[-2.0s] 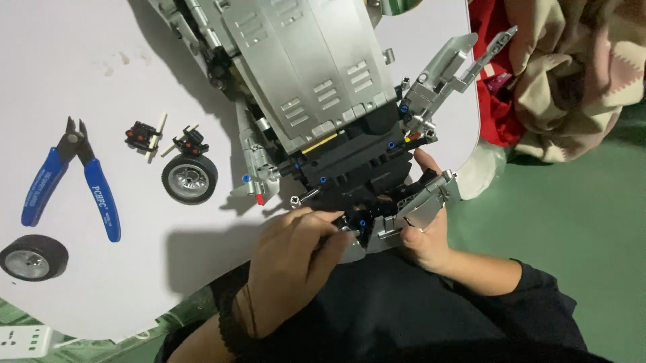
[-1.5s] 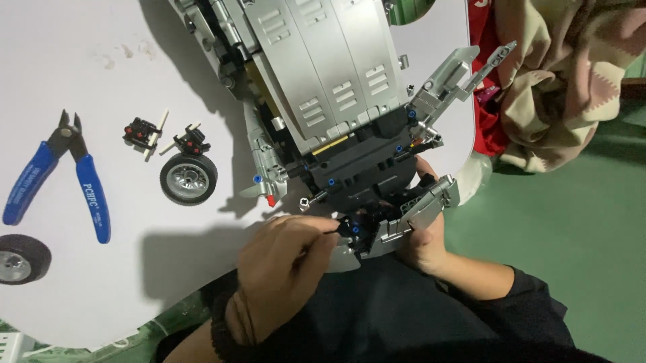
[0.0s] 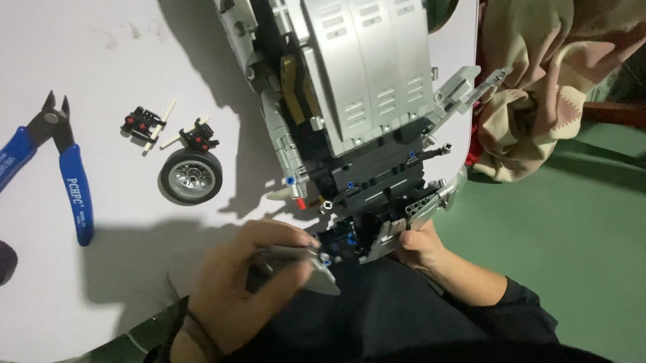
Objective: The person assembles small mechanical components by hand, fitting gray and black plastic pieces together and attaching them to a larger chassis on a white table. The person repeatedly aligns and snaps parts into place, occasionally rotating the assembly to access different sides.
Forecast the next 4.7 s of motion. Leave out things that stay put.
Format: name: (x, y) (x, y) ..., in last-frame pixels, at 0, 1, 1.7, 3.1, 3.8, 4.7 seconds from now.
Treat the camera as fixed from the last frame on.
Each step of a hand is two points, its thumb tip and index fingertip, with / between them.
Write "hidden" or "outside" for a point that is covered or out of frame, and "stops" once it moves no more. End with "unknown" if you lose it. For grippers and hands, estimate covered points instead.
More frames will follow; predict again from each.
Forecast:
silver and black model car chassis: (358, 86) (304, 96) (324, 82) (345, 77) (319, 67) (320, 72)
gray angled panel with black connector: (303, 268) (350, 235) (363, 253) (371, 250) (402, 269) (340, 254)
gray angled panel with black hinge block: (434, 204) (404, 218) (417, 220) (418, 219) (398, 213) (404, 212)
small flat gray plate: (386, 240) (362, 251) (381, 263) (395, 262) (373, 259) (368, 259)
left hand: (307, 263)/(303, 241) (358, 242)/(351, 219) (362, 239)/(355, 222) (363, 270)/(387, 230) (390, 238)/(392, 232) (333, 289)/(309, 240)
right hand: (395, 241)/(390, 213) (377, 247)/(400, 249) (396, 254)/(391, 181) (407, 259)/(397, 187) (381, 256)/(380, 184) (380, 254)/(384, 182)

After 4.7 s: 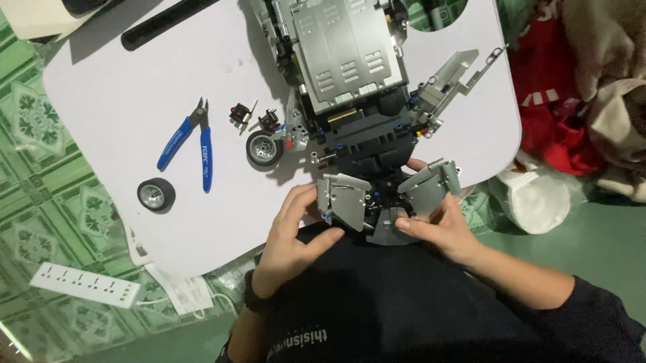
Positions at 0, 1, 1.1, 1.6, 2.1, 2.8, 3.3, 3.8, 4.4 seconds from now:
left hand: (338, 230)/(324, 188) (336, 219)/(314, 199) (339, 219)/(314, 192) (340, 216)/(318, 203) (343, 219)/(321, 209) (332, 217)/(323, 203) (328, 226)/(309, 184) (385, 240)/(365, 183) (387, 221)/(384, 193)

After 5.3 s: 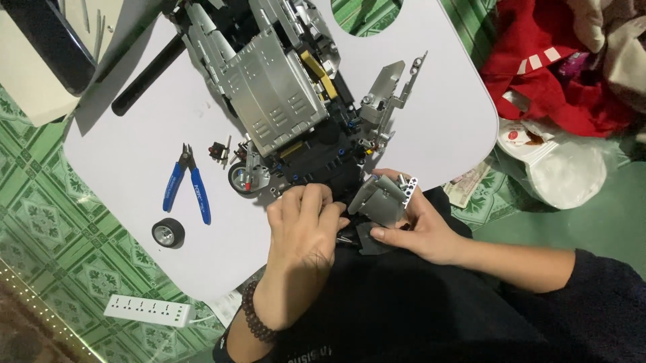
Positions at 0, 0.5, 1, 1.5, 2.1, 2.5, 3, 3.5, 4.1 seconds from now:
silver and black model car chassis: (275, 104) (270, 101) (277, 102) (281, 99) (282, 100) (270, 91) (277, 86) (283, 82) (281, 76)
gray angled panel with black connector: hidden hidden hidden hidden (296, 263) (276, 215) (262, 204) stops
gray angled panel with black hinge block: (382, 201) (379, 199) (382, 197) (384, 195) (389, 193) (369, 182) (382, 171) (384, 156) (391, 189)
small flat gray plate: (370, 240) (372, 240) (374, 238) (374, 238) (379, 238) (370, 224) hidden hidden hidden
left hand: (341, 219)/(340, 208) (349, 216)/(333, 223) (349, 217)/(335, 221) (336, 217)/(332, 214) (277, 262)/(277, 247) (256, 216)/(256, 209) (367, 200)/(351, 179) (363, 191)/(355, 178) (371, 227)/(353, 209)
right hand: (374, 231)/(373, 176) (376, 231)/(374, 179) (376, 230)/(373, 176) (378, 231)/(377, 181) (379, 231)/(378, 186) (362, 215)/(377, 143) (390, 210)/(414, 125) (451, 197)/(456, 131) (418, 223)/(466, 131)

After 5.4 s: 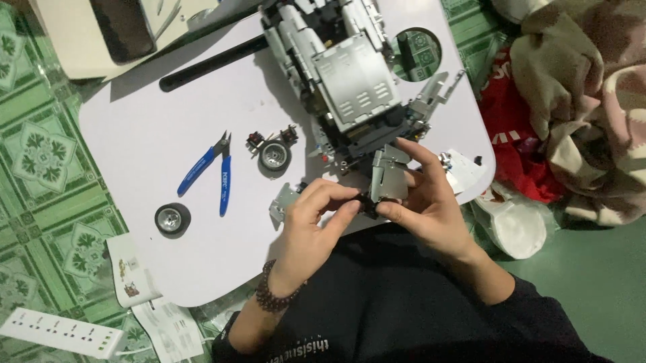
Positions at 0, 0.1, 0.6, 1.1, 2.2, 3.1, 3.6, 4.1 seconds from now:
gray angled panel with black hinge block: (389, 175) (375, 182) (338, 184) (345, 182) (352, 197) (349, 184) stops
left hand: (355, 202)/(358, 191) (343, 200)/(345, 193) (305, 204)/(314, 198) (310, 208)/(310, 200) (324, 219)/(315, 205) (306, 204)/(318, 197) (303, 199)/(311, 197) (318, 214)/(302, 194)
right hand: (381, 210)/(401, 141) (363, 213)/(382, 142) (331, 213)/(347, 148) (335, 210)/(358, 153) (334, 220)/(359, 151) (337, 210)/(362, 150) stops

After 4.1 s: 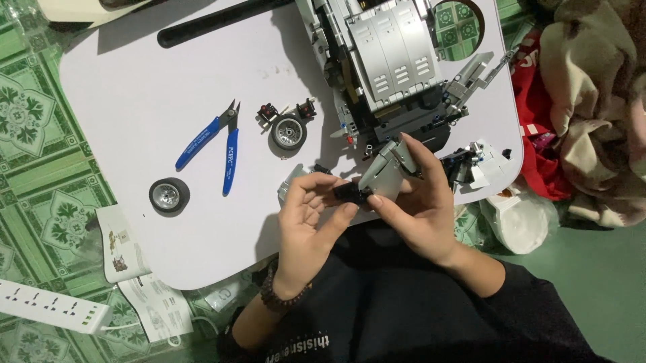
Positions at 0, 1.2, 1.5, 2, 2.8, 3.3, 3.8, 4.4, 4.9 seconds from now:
gray angled panel with black connector: (295, 182) (295, 182) (308, 183) (314, 183) (331, 218) (328, 231) (335, 229) (323, 209) (311, 203)
gray angled panel with black hinge block: (388, 170) (399, 174) (424, 169) (437, 166) (427, 177) (390, 188) (379, 200) (409, 171) (411, 193)
left hand: (352, 204)/(332, 179) (335, 194)/(340, 177) (298, 183)/(305, 175) (334, 193)/(319, 167) (331, 210)/(337, 195) (350, 225)/(350, 215) (347, 225)/(345, 217) (291, 211)/(278, 154) (353, 203)/(347, 191)
right hand: (371, 199)/(405, 133) (375, 202)/(375, 183) (391, 204)/(390, 180) (397, 194)/(401, 171) (382, 201)/(390, 179) (371, 223)/(371, 208) (366, 228)/(362, 207) (381, 202)/(398, 157) (364, 212)/(373, 192)

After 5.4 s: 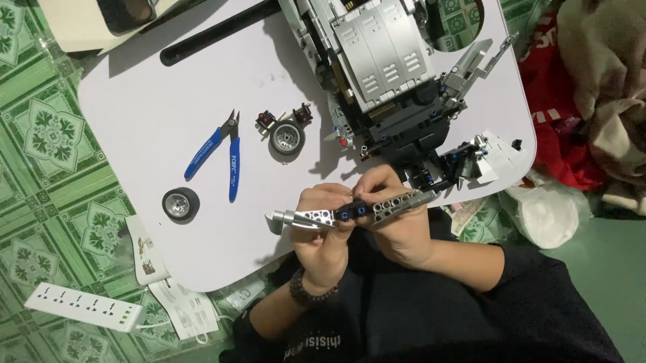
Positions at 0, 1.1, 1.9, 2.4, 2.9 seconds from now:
gray angled panel with black connector: (303, 220) (249, 188) (270, 176) (263, 180) (119, 256)
gray angled panel with black hinge block: (402, 205) (317, 167) (345, 147) (339, 152) (163, 200)
small flat gray plate: (500, 157) (500, 157) (506, 147) (483, 187) (348, 256)
left hand: (354, 212)/(344, 205) (279, 195)/(266, 174) (306, 187)/(285, 155) (302, 193)/(292, 165) (161, 245)/(128, 233)
right hand: (354, 217)/(360, 196) (568, 211)/(588, 208) (497, 153)/(518, 138) (479, 197)/(474, 178) (346, 262)/(340, 254)

